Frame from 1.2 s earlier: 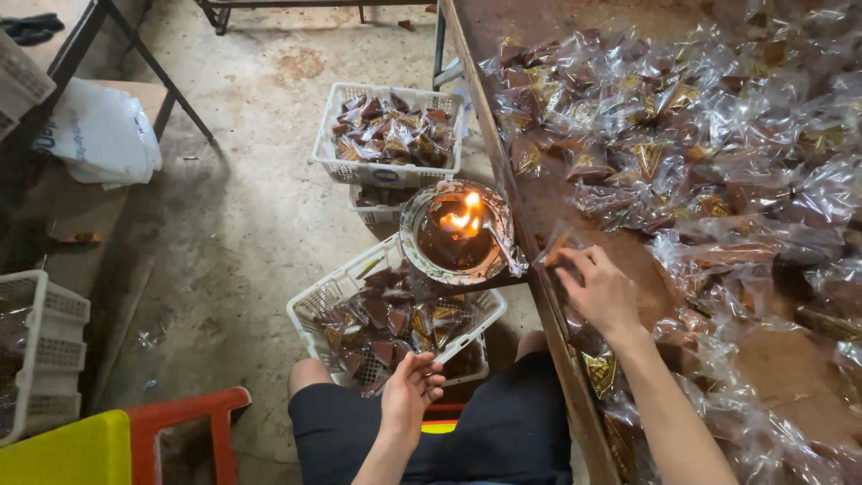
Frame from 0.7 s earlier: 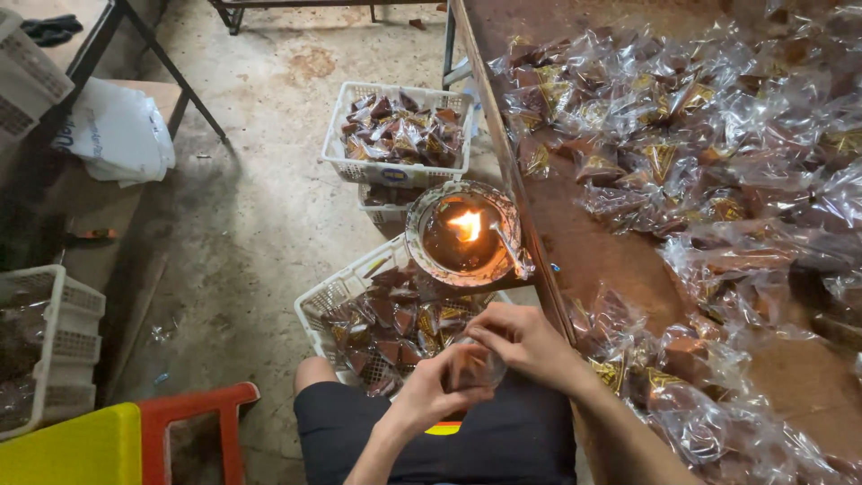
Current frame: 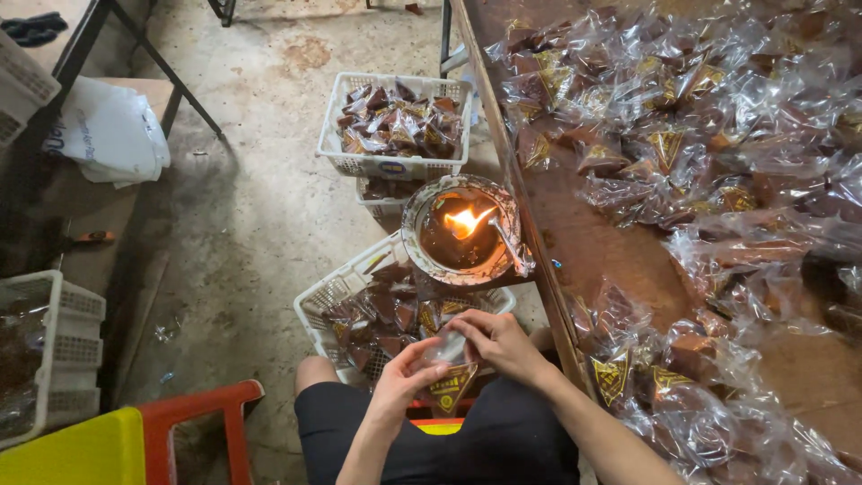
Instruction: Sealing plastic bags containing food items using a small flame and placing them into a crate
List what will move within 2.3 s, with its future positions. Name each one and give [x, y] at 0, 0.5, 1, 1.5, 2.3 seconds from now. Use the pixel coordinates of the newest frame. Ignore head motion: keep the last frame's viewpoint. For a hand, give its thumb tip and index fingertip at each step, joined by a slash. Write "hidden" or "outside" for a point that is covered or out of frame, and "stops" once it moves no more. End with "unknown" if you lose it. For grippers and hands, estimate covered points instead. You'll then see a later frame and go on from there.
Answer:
clear plastic bag with brown triangular food and gold label: [450, 375] [457, 439] [450, 381] [441, 364] [451, 284]
left hand: [444, 367]/[442, 343] [460, 430]/[464, 430] [452, 381]/[463, 377] [447, 357]/[443, 343] [426, 325]/[470, 332]
right hand: [453, 325]/[446, 334] [453, 419]/[434, 422] [465, 333]/[450, 299] [460, 338]/[462, 334] [457, 242]/[445, 253]

